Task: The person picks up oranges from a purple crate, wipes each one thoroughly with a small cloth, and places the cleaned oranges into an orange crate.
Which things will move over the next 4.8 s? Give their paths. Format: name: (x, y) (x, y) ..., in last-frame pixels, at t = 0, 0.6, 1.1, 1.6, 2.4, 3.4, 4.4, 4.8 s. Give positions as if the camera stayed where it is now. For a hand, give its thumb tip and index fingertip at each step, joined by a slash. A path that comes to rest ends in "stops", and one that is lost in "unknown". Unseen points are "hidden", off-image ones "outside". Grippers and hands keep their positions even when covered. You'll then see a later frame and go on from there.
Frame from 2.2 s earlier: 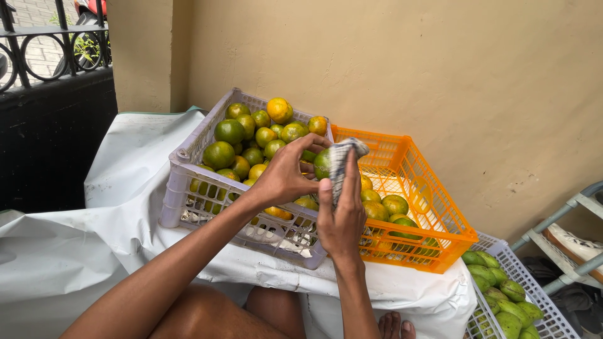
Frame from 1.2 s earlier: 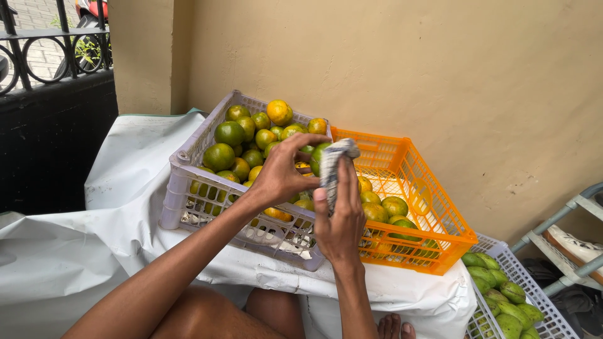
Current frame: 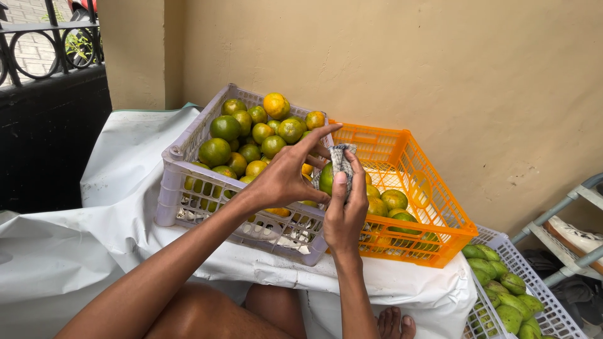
green orange: (333, 178) (327, 162) (325, 153) (323, 155) (325, 160) (320, 167) (328, 163) (324, 173)
small checkered cloth: (342, 168) (341, 165) (339, 162) (335, 165) (342, 168) (333, 170) (341, 172) (331, 177)
left hand: (329, 200)/(335, 122) (330, 185)/(327, 120) (328, 174)/(320, 117) (333, 175)/(324, 136) (329, 181)/(325, 139) (319, 188)/(322, 132) (335, 183)/(333, 139) (333, 188)/(322, 166)
right hand: (341, 177)/(348, 148) (327, 180)/(349, 151) (329, 182)/(347, 151) (325, 188)/(350, 151) (335, 185)/(353, 153) (328, 190)/(342, 155) (323, 191)/(355, 155) (318, 193)/(344, 154)

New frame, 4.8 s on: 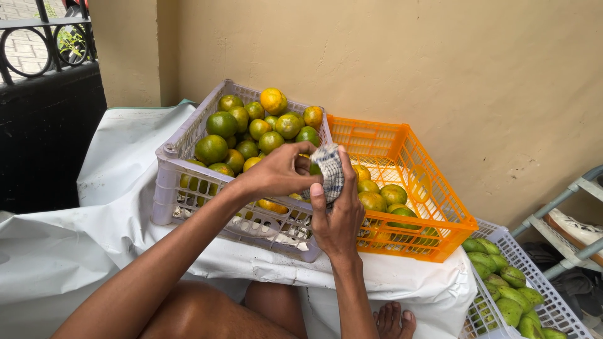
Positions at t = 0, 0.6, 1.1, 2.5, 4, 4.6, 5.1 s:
green orange: (321, 167) (326, 161) (333, 157) (335, 170) (323, 160) (322, 156) (375, 157)
small checkered cloth: (329, 170) (332, 162) (346, 172) (353, 167) (425, 202) (416, 203) (417, 205)
left hand: (331, 182)/(320, 160) (333, 180)/(331, 143) (336, 182)/(337, 137) (327, 197)/(342, 150) (318, 185)/(328, 140) (316, 180)/(326, 135) (365, 178)/(383, 135)
right hand: (315, 187)/(341, 147) (330, 181)/(351, 143) (340, 182)/(346, 153) (338, 172)/(333, 163) (451, 176)/(451, 186) (443, 179)/(445, 188) (444, 180)/(447, 190)

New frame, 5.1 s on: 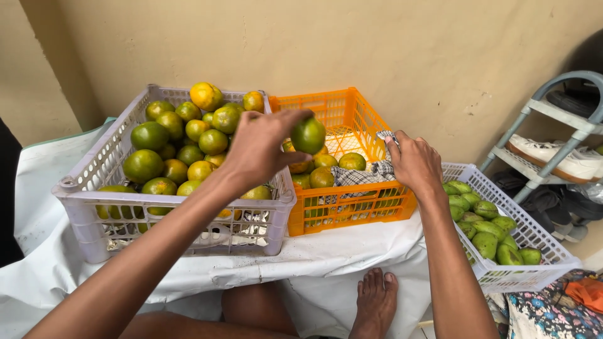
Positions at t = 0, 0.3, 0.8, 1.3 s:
green orange: (307, 136) (307, 170) (304, 183) (304, 183)
left hand: (304, 159)/(311, 111) (307, 187)/(308, 159) (307, 145)/(299, 146) (276, 162)/(279, 151)

